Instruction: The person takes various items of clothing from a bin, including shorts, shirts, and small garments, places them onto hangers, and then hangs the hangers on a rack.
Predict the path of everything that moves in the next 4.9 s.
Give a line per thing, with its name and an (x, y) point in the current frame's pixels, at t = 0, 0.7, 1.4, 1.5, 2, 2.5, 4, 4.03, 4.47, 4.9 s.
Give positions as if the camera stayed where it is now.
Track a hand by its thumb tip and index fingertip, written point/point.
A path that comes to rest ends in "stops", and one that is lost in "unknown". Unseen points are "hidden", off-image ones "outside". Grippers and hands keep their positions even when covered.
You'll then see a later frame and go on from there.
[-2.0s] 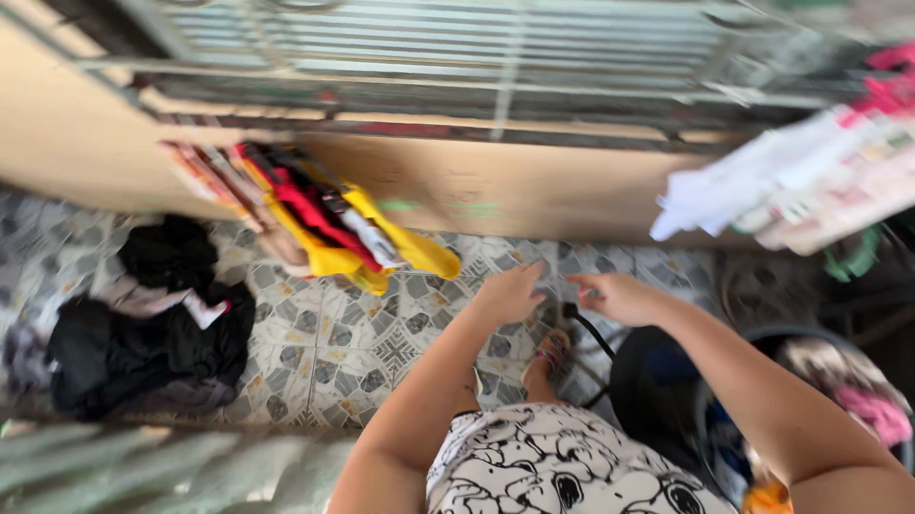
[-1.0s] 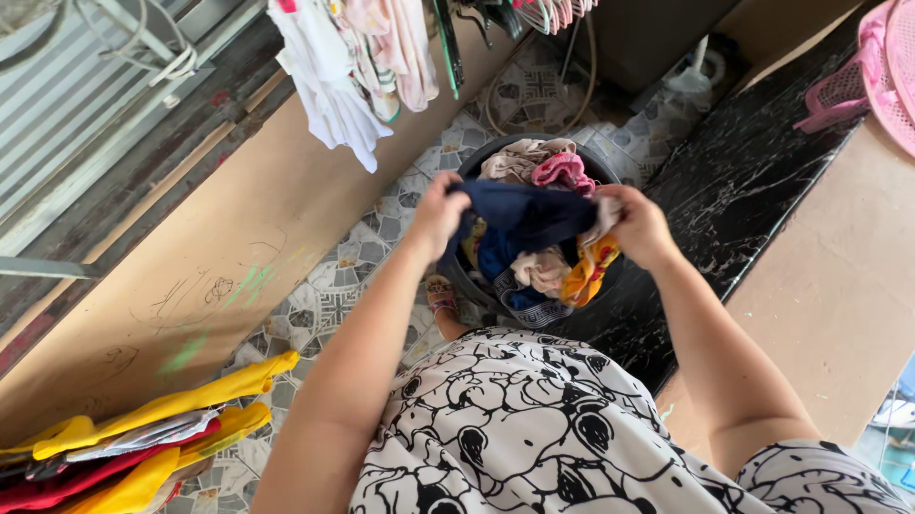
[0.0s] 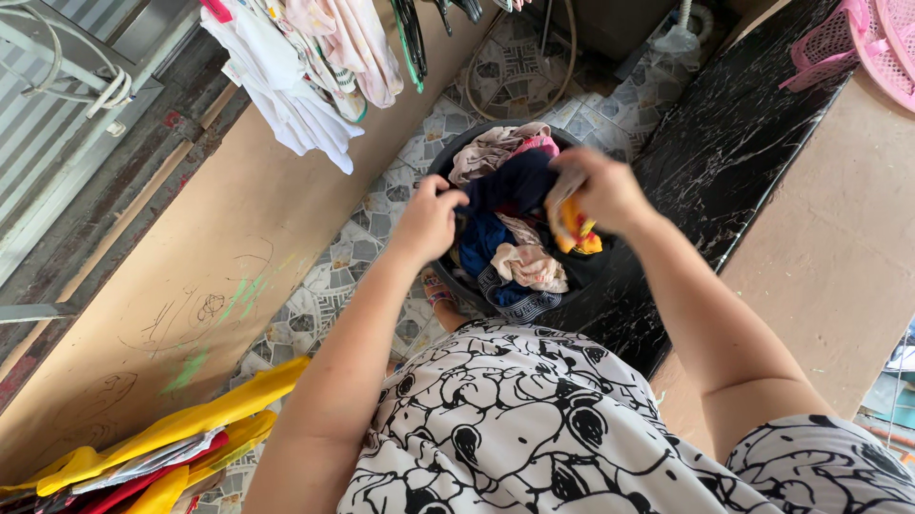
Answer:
pale pink patterned baby pants: (518, 230) (516, 241) (520, 214) (520, 182) (274, 211) (238, 264) (326, 232) (326, 232) (328, 210) (310, 247)
navy blue garment: (510, 186) (484, 193) (447, 226) stops
orange and red floral garment: (576, 228) (593, 203) stops
left hand: (452, 214)/(466, 196) (491, 286)/(508, 205) (487, 282)/(493, 214) (493, 284)/(487, 210) (289, 219)/(228, 146) (249, 265)/(215, 234) (331, 446)/(329, 456) (330, 445)/(328, 456) (326, 466)/(327, 476) (317, 255)/(276, 228)
right hand: (578, 194)/(556, 161) (516, 247)/(523, 246) (553, 150)/(530, 165) (584, 83)/(549, 109) (325, 109)/(288, 64) (295, 217)/(302, 203) (332, 179)/(335, 187) (333, 179)/(336, 186) (330, 173)/(334, 181) (331, 225)/(312, 206)

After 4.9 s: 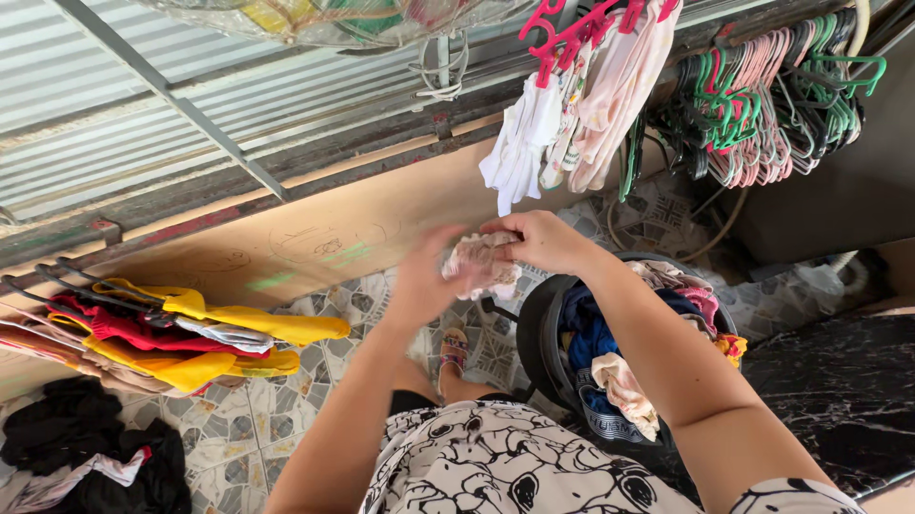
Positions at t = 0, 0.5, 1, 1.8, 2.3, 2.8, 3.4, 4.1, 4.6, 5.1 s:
pale pink patterned baby pants: (483, 264) (487, 280) (430, 282) (431, 272) (499, 270) (479, 253) (489, 234) (448, 250) (472, 242) (521, 259)
left hand: (470, 270)/(455, 233) (484, 251)/(476, 235) (423, 252)/(422, 246) (473, 309)/(469, 308) (561, 356)/(555, 366) (374, 244)/(387, 245) (337, 247)/(346, 241) (501, 278)/(503, 210) (536, 287)/(540, 246) (618, 357)/(616, 307)
right hand: (494, 255)/(484, 232) (479, 236)/(489, 222) (456, 270)/(443, 256) (402, 237)/(390, 217) (441, 235)/(425, 213) (572, 220)/(541, 207) (653, 177)/(661, 166) (484, 229)/(480, 215) (467, 190)/(452, 189) (480, 215)/(464, 204)

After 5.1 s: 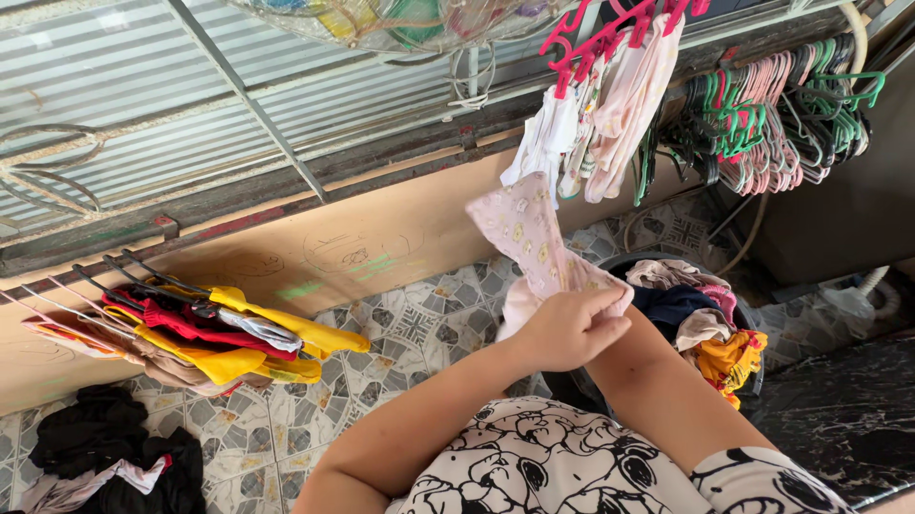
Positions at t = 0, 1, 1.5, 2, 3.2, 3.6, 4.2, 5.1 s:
pale pink patterned baby pants: (536, 246) (515, 189) (544, 187) (590, 145) (660, 84) (656, 82) (682, 91) (768, 127)
navy blue garment: (672, 306) (672, 306) (672, 306) (672, 306) (672, 306) (672, 306) (672, 306) (720, 277)
orange and red floral garment: (731, 361) (731, 361) (731, 361) (731, 361) (731, 361) (731, 361) (731, 361) (782, 333)
small taupe garment: (702, 328) (702, 328) (702, 328) (702, 328) (702, 328) (702, 328) (702, 328) (779, 290)
left hand: (625, 331)/(623, 288) (430, 128)/(428, 123) (503, 201)/(491, 194) (521, 178)/(532, 150) (650, 43)/(643, 41) (654, 23)/(641, 27) (648, 141)/(631, 123) (612, 356)/(602, 277)
right hand: (500, 208)/(485, 199) (662, 203)/(681, 180) (563, 168)/(573, 168) (618, 159)/(611, 156) outside outside (664, 150)/(657, 136) (718, 325)/(723, 302)

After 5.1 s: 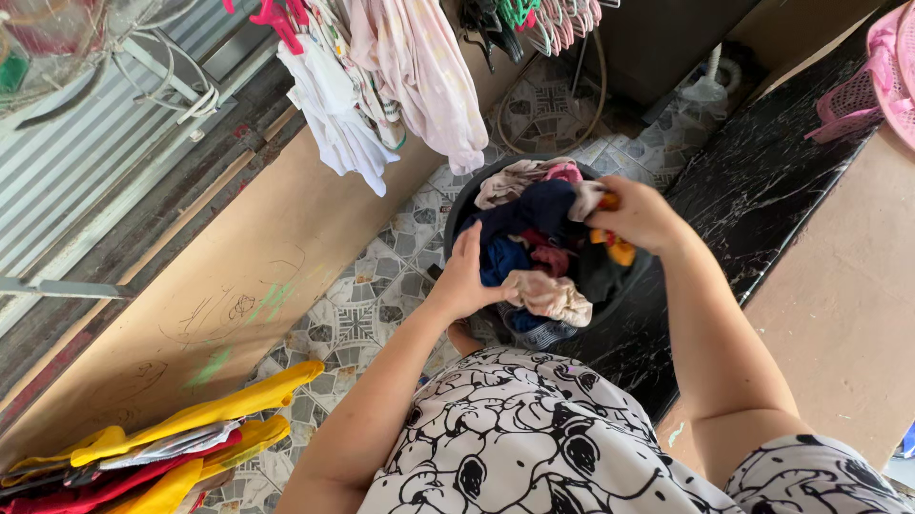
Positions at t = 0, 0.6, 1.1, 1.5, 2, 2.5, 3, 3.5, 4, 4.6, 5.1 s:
beige shirt with colorful print: (512, 181) (499, 183) (524, 194) (556, 179) (471, 180) (465, 176) (427, 154) (408, 150) (202, 218) (160, 281) (292, 290)
navy blue garment: (529, 211) (475, 259) stops
orange and red floral garment: (612, 236) (542, 262) (542, 262) (542, 262) (542, 262) (542, 262) (542, 262) (551, 243) (513, 229) (448, 258) (448, 258)
small taupe garment: (585, 200) (494, 248) (494, 248) (494, 248) (494, 248) (494, 248) (494, 248) hidden hidden hidden hidden
bright pink garment: (565, 171) (565, 171) (565, 171) (565, 171) (535, 197) (504, 223) (505, 216) (537, 181) (545, 193) (557, 208) (557, 208)
left hand: (514, 297)/(473, 222) (514, 327)/(509, 268) (522, 318)/(555, 259) (506, 312)/(536, 256) (518, 307)/(504, 223) (511, 204)/(513, 190) (457, 144)/(469, 136) (389, 122)/(419, 121) (58, 200)/(118, 175) (17, 339)/(68, 295) (306, 313)/(244, 284)
right hand: (590, 219)/(587, 191) (520, 170)/(522, 160) (540, 182)/(533, 172) (566, 158)/(559, 156) (488, 165)/(493, 160) (509, 258)/(503, 243) (527, 244)/(515, 218) (529, 192)/(558, 142) (503, 225)/(516, 189) (332, 254)/(330, 240) (202, 244)/(202, 268)

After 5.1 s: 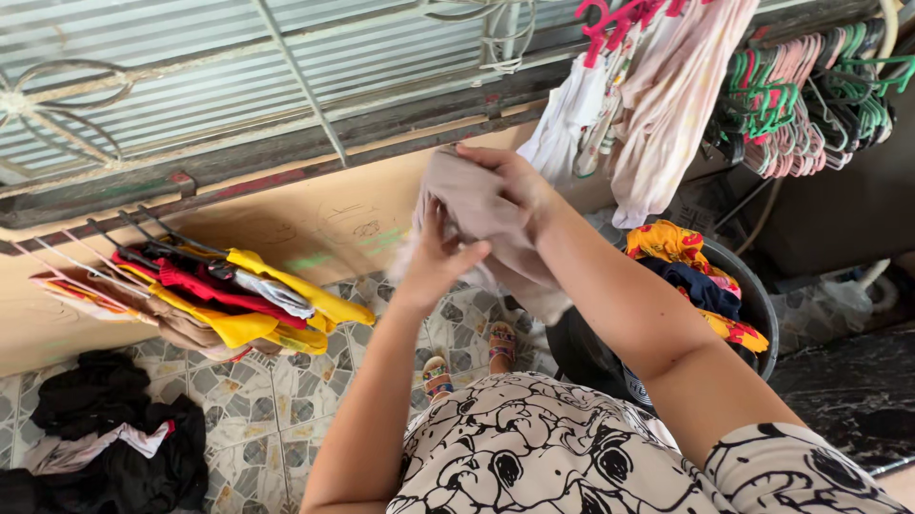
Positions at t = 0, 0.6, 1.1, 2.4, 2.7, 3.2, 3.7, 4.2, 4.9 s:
beige shirt with colorful print: (483, 221) (452, 259) (453, 285) (513, 278) (498, 257) (503, 295) (447, 214) (495, 230) (439, 261)
left hand: (479, 244)/(438, 197) (445, 229)/(447, 245) (436, 237)/(447, 241) (491, 328)/(464, 281) (456, 274)/(445, 238) (437, 241)/(449, 235) (343, 258)/(305, 241) (451, 214)/(452, 212) (375, 190)/(373, 197)
right hand: (459, 148)/(440, 165) (466, 186)/(470, 197) (447, 232)/(455, 235) (454, 233)/(446, 225) (447, 206)/(444, 194) (442, 225)/(438, 213) (521, 127)/(549, 144) (522, 146)/(499, 137) (493, 259)/(492, 252)

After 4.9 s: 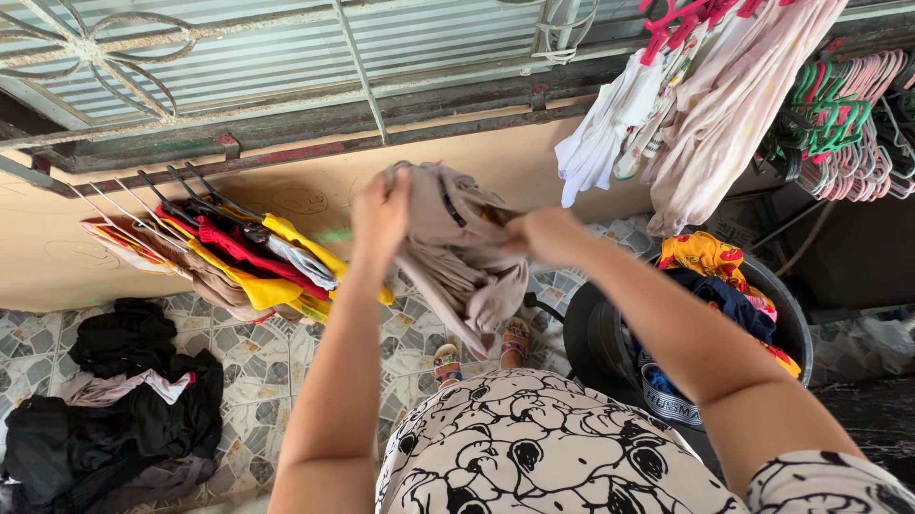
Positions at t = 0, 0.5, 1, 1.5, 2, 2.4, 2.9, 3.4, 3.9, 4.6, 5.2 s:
beige shirt with colorful print: (460, 250) (517, 250) (467, 226) (488, 262) (500, 228) (468, 189) (481, 226) (623, 230) (696, 207) stops
pale pink hanger: hidden hidden hidden hidden hidden hidden hidden hidden hidden (795, 199) (822, 171)
left hand: (405, 172)/(401, 179) (489, 192)/(482, 198) (503, 184)/(496, 206) (454, 219)/(447, 216) (461, 184)/(472, 170) (461, 153)/(446, 112) (405, 174)/(416, 161) (622, 181)/(639, 171) (676, 196)/(695, 196) (689, 205)/(697, 209) (682, 206)/(699, 208)
right hand: (514, 252)/(513, 246) (473, 187)/(487, 168) (499, 234)/(500, 226) (504, 190)/(509, 197) (540, 140)/(542, 135) (480, 243)/(505, 230) (560, 195)/(555, 185) (736, 196)/(729, 188) (799, 206)/(800, 194) (747, 227)/(747, 230) (787, 194)/(785, 195)

